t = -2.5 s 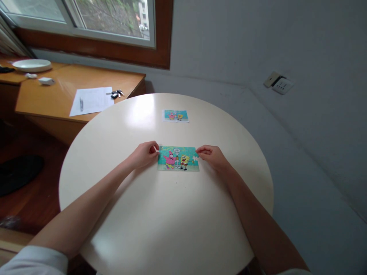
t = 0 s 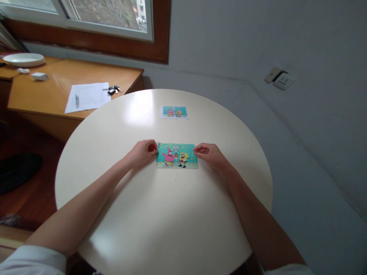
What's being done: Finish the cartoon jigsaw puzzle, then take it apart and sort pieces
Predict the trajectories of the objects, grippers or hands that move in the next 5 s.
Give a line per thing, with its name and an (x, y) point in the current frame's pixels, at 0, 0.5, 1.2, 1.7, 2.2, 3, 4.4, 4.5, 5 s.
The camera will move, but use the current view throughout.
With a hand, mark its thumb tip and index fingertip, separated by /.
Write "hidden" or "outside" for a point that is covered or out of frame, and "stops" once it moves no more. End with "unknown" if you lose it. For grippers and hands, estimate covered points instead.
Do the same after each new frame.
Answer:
right hand: (194, 154)/(193, 152) (194, 153)/(192, 152) (196, 151)/(194, 149) (195, 155)/(193, 150) (195, 154)/(193, 151) (198, 151)/(193, 151) (205, 152)/(195, 154) stops

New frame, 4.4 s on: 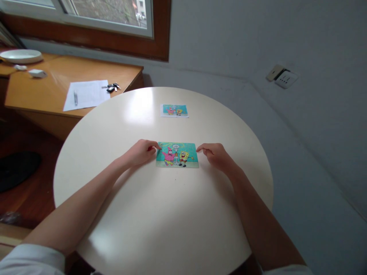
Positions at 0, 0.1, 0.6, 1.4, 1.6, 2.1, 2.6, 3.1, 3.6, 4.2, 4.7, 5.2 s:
right hand: (206, 151)/(195, 153) (205, 153)/(195, 156) (206, 151)/(194, 151) (206, 154)/(194, 155) (206, 154)/(194, 155) (206, 151)/(194, 150) (207, 152)/(194, 151) (205, 152)/(194, 152) (206, 147)/(195, 142) (206, 148)/(195, 141) (205, 154)/(194, 155) (190, 161)/(185, 146)

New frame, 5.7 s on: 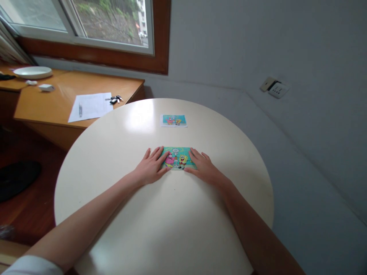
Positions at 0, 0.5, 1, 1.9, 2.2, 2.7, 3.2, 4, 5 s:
SpongeBob jigsaw puzzle: (177, 158) (176, 147) (176, 138) stops
left hand: (169, 167)/(168, 151) (171, 153)/(169, 142) (173, 141)/(169, 133) (167, 153)/(154, 139) (167, 176)/(159, 154) unknown
right hand: (184, 168)/(186, 151) (184, 153)/(187, 142) (183, 142)/(186, 133) (186, 152)/(194, 138) (181, 173)/(188, 152) (176, 202)/(178, 175) unknown

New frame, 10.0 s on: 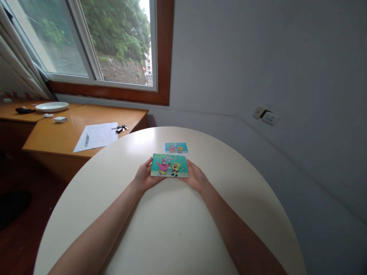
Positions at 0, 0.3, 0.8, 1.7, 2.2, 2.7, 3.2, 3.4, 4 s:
left hand: (155, 156)/(167, 157) (154, 154)/(163, 154) (155, 156)/(167, 158) (157, 158)/(168, 160) (161, 164)/(167, 160) (159, 162)/(165, 157) (159, 164)/(163, 155) (158, 163)/(162, 154) (158, 164)/(160, 153)

